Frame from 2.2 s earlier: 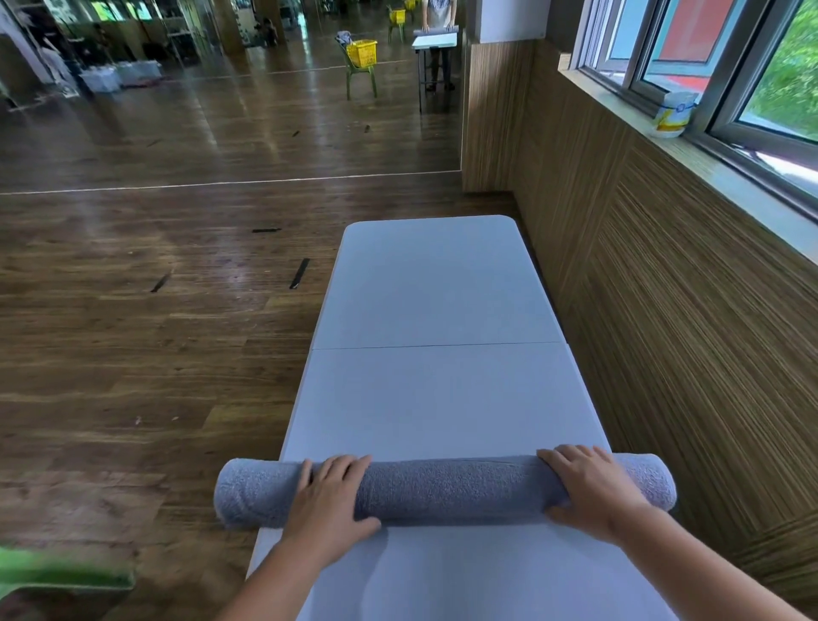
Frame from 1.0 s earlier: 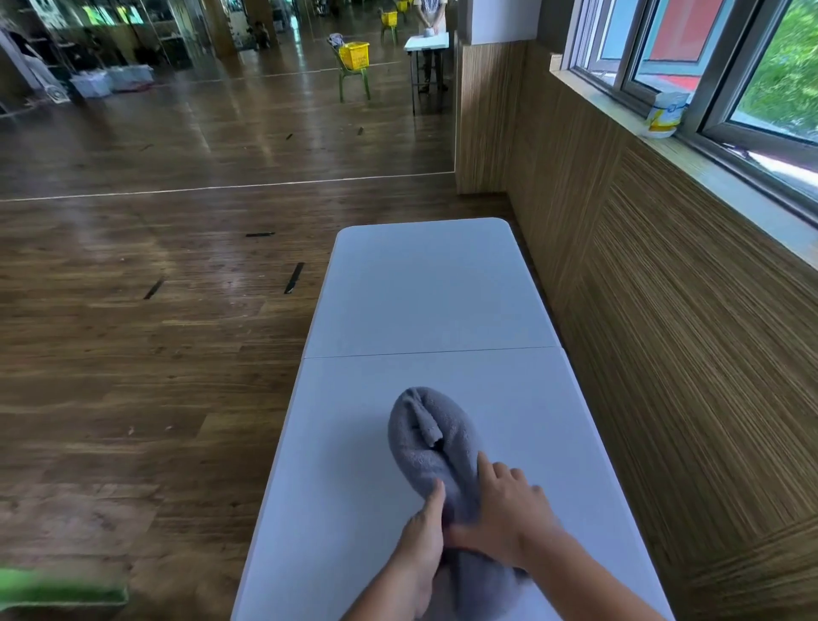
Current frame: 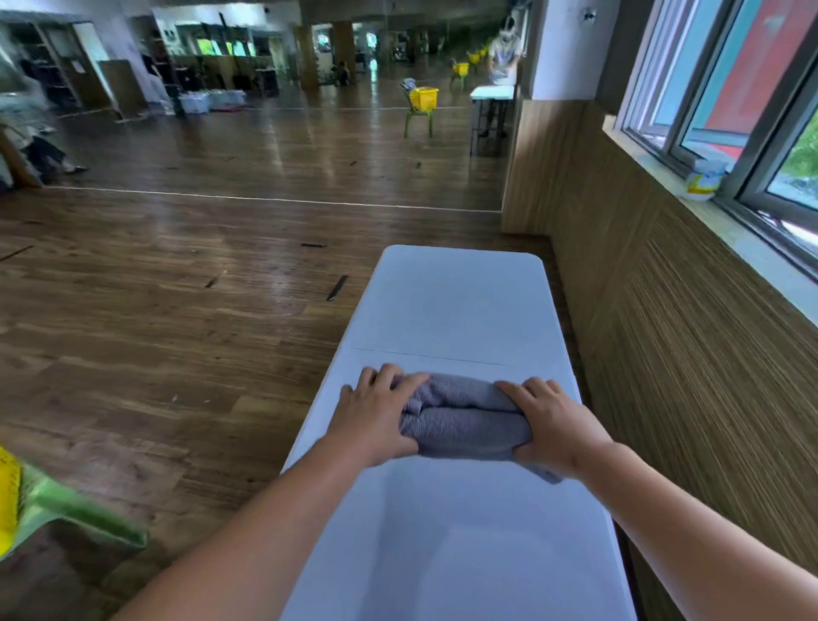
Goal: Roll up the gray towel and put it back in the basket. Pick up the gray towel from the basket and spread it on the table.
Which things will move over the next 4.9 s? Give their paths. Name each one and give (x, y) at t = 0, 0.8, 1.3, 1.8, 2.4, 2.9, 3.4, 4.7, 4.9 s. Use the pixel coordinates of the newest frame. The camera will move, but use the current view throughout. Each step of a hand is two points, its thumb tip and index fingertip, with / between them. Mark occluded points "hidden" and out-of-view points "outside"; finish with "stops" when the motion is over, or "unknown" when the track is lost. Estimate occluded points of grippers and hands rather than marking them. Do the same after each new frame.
gray towel: (463, 417) outside outside outside outside outside outside hidden hidden
gray towel: hidden outside outside outside outside outside outside (75, 381) (180, 421)
left hand: (412, 444)/(425, 374) outside outside outside outside outside outside (4, 356)/(27, 332) (116, 372)/(128, 343)
right hand: (515, 451)/(495, 389) outside outside outside outside outside outside outside/(18, 322) (117, 388)/(147, 334)

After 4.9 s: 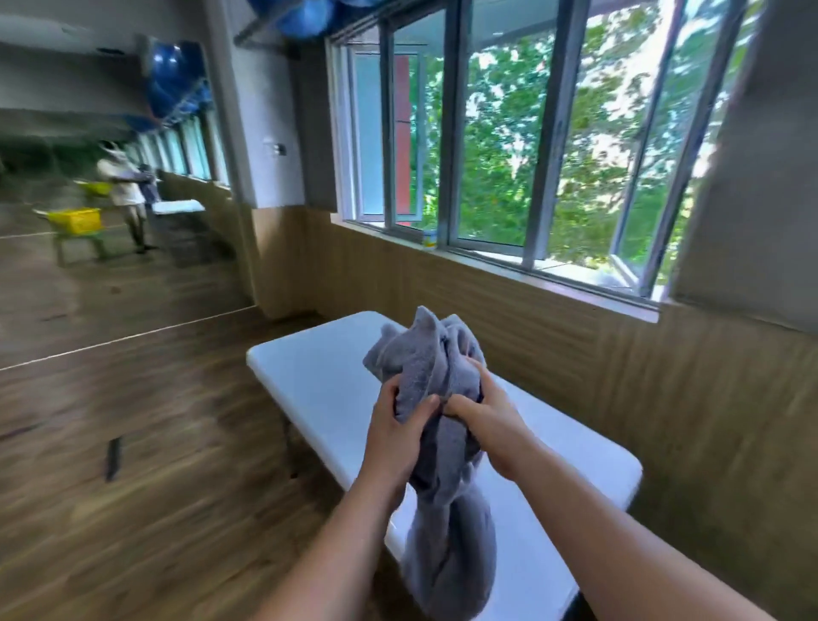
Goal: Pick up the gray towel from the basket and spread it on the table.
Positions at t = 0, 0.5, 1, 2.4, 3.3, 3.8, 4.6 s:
gray towel: (438, 442) (510, 486) (512, 497) (528, 445) (508, 487) (424, 263) (437, 340)
left hand: (437, 400)/(427, 380) (507, 436)/(489, 451) (466, 477)/(472, 481) (540, 411)/(536, 413) (504, 468)/(501, 498) (359, 231)/(359, 225) (386, 425)/(377, 419)
right hand: (448, 407)/(443, 363) (550, 437)/(558, 440) (560, 436)/(559, 434) (543, 443)/(536, 438) (546, 454)/(541, 453) (477, 211)/(467, 211) (562, 329)/(561, 328)

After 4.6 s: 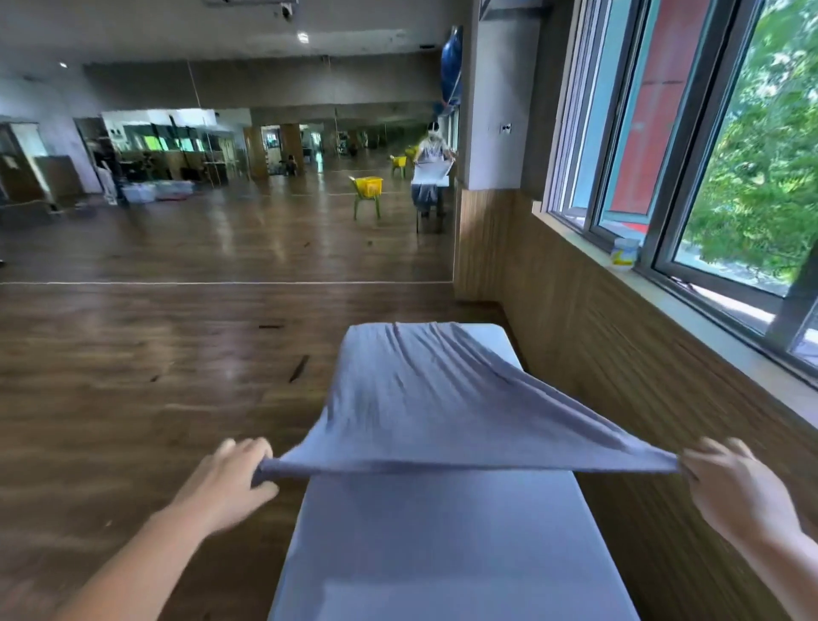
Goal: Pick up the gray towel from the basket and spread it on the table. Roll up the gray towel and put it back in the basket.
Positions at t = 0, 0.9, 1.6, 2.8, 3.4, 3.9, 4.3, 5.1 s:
gray towel: (441, 407) (458, 547) (446, 546) (439, 496) (436, 486) (441, 507) (446, 521) (427, 446)
left hand: (270, 484)/(257, 472) outside outside (351, 613)/(329, 570) (329, 524)/(311, 490) outside/(353, 591) outside outside
right hand: (715, 501)/(703, 498) outside outside (594, 602)/(596, 552) (553, 515)/(565, 486) (562, 611)/(559, 567) outside outside

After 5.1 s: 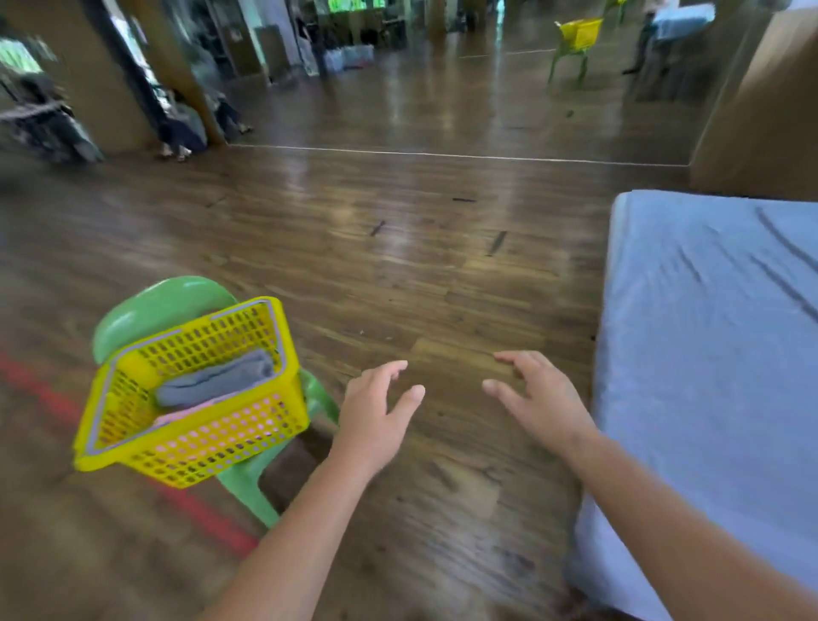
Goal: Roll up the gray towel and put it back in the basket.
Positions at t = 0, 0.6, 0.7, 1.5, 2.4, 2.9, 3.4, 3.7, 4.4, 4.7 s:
gray towel: (729, 371) (729, 371) (729, 371) (729, 371) (777, 413) (767, 389) (760, 349) (736, 340) (773, 340) (772, 340)
left hand: (417, 389)/(407, 366) (446, 239)/(446, 235) (466, 214)/(466, 213) (640, 145)/(643, 151) (790, 205)/(807, 212) (773, 202)/(795, 203) (652, 198)/(672, 199) (630, 191)/(641, 192) (675, 187)/(681, 189) (669, 192)/(673, 192)
right hand: (485, 385)/(493, 361) (497, 258)/(503, 251) (513, 234)/(519, 228) (682, 181)/(692, 181) (808, 236)/outside (794, 225)/outside (636, 219)/(659, 222) (624, 226)/(635, 223) (681, 215)/(686, 216) (671, 216)/(669, 227)

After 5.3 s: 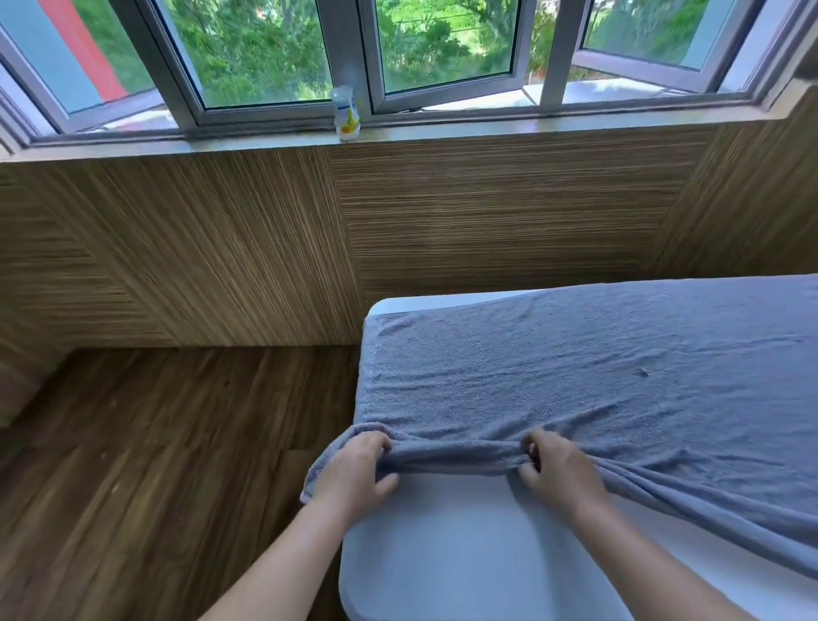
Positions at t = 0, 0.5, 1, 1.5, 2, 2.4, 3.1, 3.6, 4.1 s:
gray towel: (633, 391) (640, 396) (621, 401) (626, 455) (707, 436) stops
left hand: (394, 471)/(392, 449) (491, 465)/(484, 460) (291, 492)/(301, 490) outside/(254, 601) (515, 608)/(525, 566) outside outside outside outside
right hand: (526, 466)/(527, 454) (498, 451)/(510, 457) (555, 502)/(557, 487) outside outside outside outside outside outside

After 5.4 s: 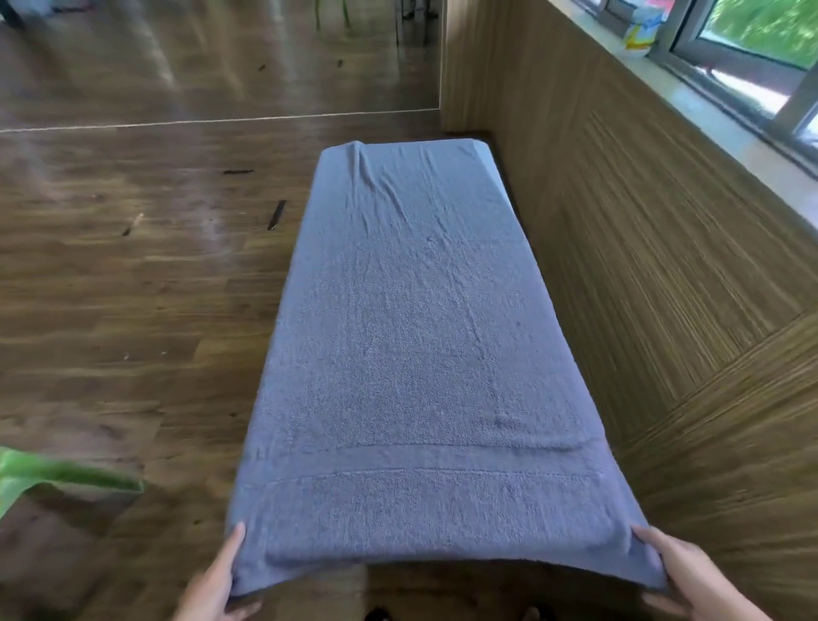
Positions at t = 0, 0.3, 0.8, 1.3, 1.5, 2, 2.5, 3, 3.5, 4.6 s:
gray towel: (422, 339) (423, 349) (418, 329) (415, 326) (415, 323) (415, 333) (424, 334) (418, 331) (419, 324) (417, 322)
left hand: (256, 526)/(255, 567) (245, 549)/(242, 559) (208, 480)/(212, 473) (242, 531)/(255, 510) (223, 488)/(234, 464) (222, 526)/(232, 525) (239, 526)/(243, 522) (231, 498)/(228, 508) (257, 508)/(269, 479) (259, 468)/(252, 479)
right hand: (621, 529)/(626, 545) (656, 559)/(660, 564) (646, 435)/(625, 447) (621, 510)/(617, 501) (629, 471)/(629, 471) (661, 540)/(646, 517) (659, 530)/(650, 511) (635, 467)/(652, 487) (618, 508)/(594, 464) (582, 450)/(597, 457)

